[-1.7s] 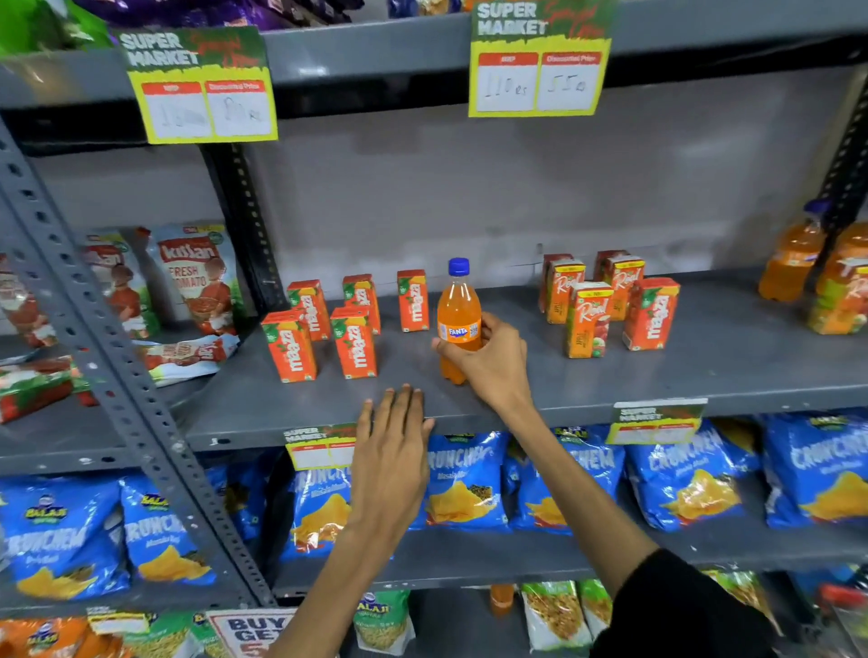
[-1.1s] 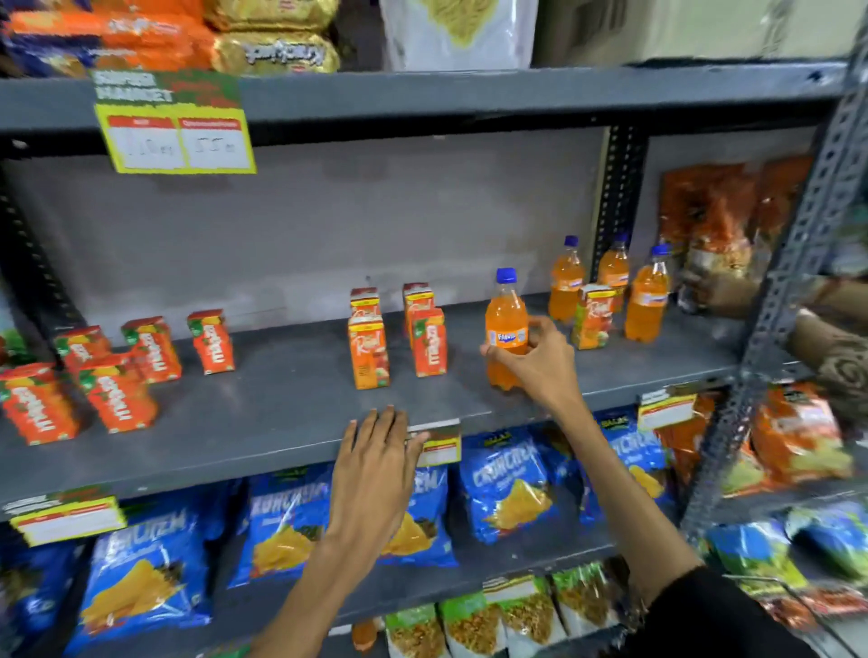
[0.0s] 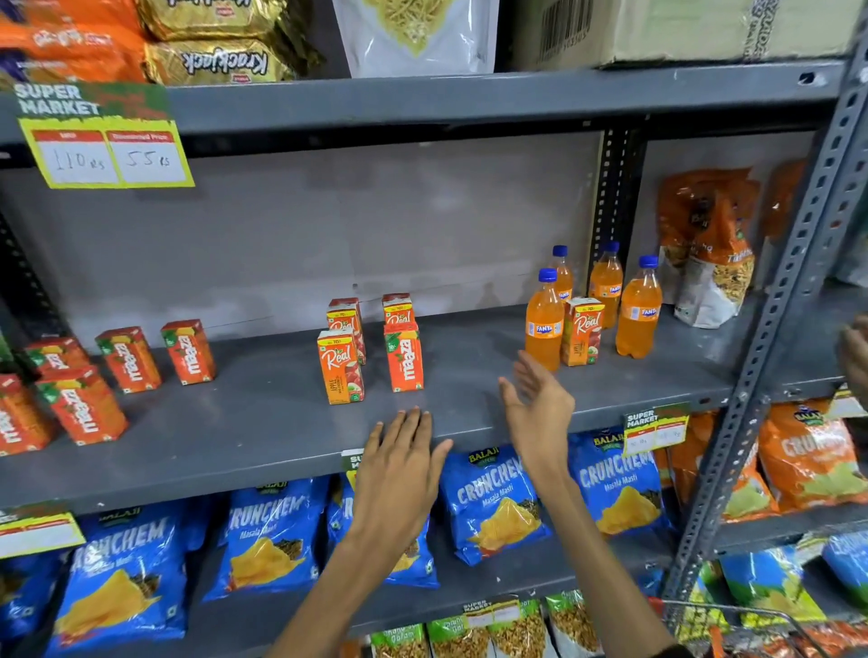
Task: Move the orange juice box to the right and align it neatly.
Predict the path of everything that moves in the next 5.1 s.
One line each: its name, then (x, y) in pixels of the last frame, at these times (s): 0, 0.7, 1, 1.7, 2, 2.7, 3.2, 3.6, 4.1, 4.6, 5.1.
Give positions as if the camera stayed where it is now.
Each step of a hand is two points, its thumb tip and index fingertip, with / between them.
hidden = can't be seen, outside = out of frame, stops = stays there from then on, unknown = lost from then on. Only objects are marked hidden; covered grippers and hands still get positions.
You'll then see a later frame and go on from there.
red-orange Maaza juice box: (404, 358) (412, 354) (376, 372) (168, 392) stops
orange Real juice box: (583, 331) (583, 331) (583, 331) (583, 331) (583, 331) (583, 331) (583, 331) (585, 325) (584, 341) (428, 358) (414, 352)
left hand: (442, 443)/(423, 415) (370, 451)/(355, 422) (301, 471)/(285, 445) (126, 501)/(129, 467) (127, 503)/(130, 469) (233, 481)/(232, 451) (457, 442)/(434, 415) (460, 442)/(442, 415) (455, 444)/(438, 414) (398, 451)/(376, 417) (399, 448)/(376, 416)
right hand: (502, 382)/(524, 352) (390, 374)/(414, 361) (347, 393)/(372, 377) (129, 417)/(165, 399) (125, 415)/(173, 389) (274, 398)/(287, 391) (568, 352)/(574, 339) (565, 344)/(605, 322) (560, 360)/(600, 347) (411, 386)/(446, 365) (392, 377)/(434, 353)

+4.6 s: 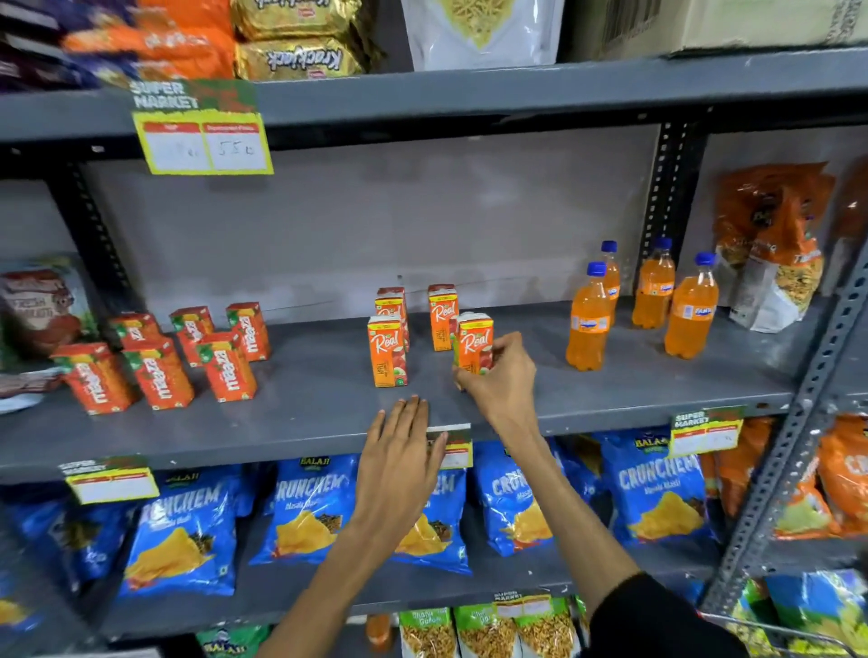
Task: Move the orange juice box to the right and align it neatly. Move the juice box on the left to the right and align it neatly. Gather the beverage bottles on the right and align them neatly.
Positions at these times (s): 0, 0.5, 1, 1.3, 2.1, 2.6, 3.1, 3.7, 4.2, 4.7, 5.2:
orange Real juice box: (473, 347) (458, 341) (456, 343) (456, 343) (456, 343) (456, 343) (456, 343) (457, 341) (453, 342) stops
left hand: (443, 434)/(421, 401) (443, 431)/(421, 400) (361, 439)/(352, 415) (183, 420)/(175, 400) (173, 395)/(136, 385) (170, 394)/(134, 380) (277, 395)/(256, 372) (412, 374)/(370, 362) (413, 372)/(374, 362) (419, 371)/(370, 358) (563, 357)/(550, 353)
right hand: (455, 373)/(491, 354) (436, 364)/(478, 344) (389, 389)/(401, 372) (249, 395)/(268, 377) (203, 399)/(250, 372) (196, 398)/(246, 370) (314, 379)/(328, 369) (434, 371)/(478, 351) (433, 372)/(470, 350) (432, 373)/(470, 347) (583, 342)/(588, 335)

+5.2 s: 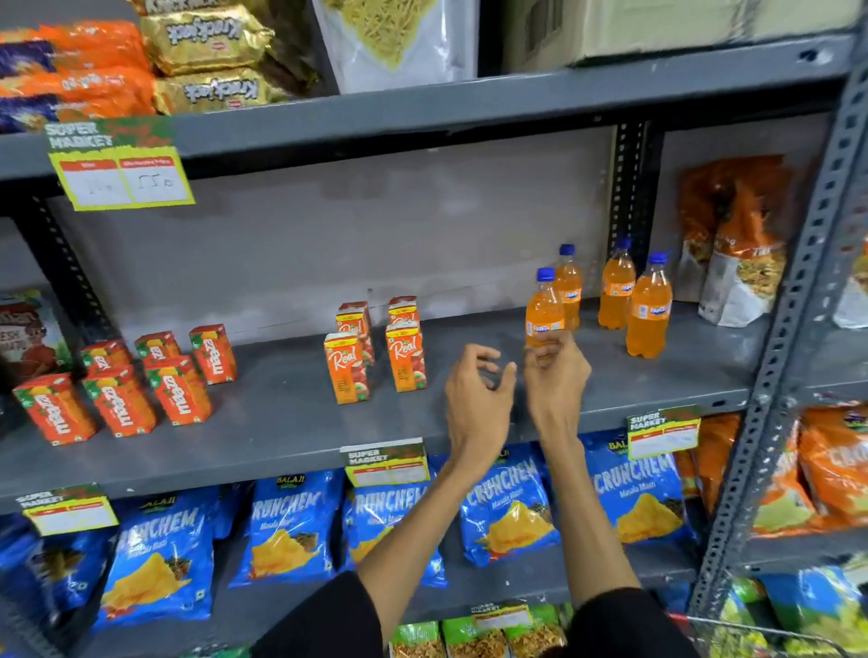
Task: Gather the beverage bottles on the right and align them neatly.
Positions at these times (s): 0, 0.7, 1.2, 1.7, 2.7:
orange Fanta bottle with blue cap: (544, 316) (545, 324) (566, 317) (585, 313) (593, 312)
left hand: (510, 365)/(497, 361) (550, 357)/(517, 338) (581, 345)/(551, 334) (604, 341)/(572, 330) (615, 339)/(577, 327)
right hand: (535, 348)/(539, 340) (618, 335)/(665, 324) (630, 331)/(666, 319) (630, 331)/(658, 314) (628, 331)/(656, 314)

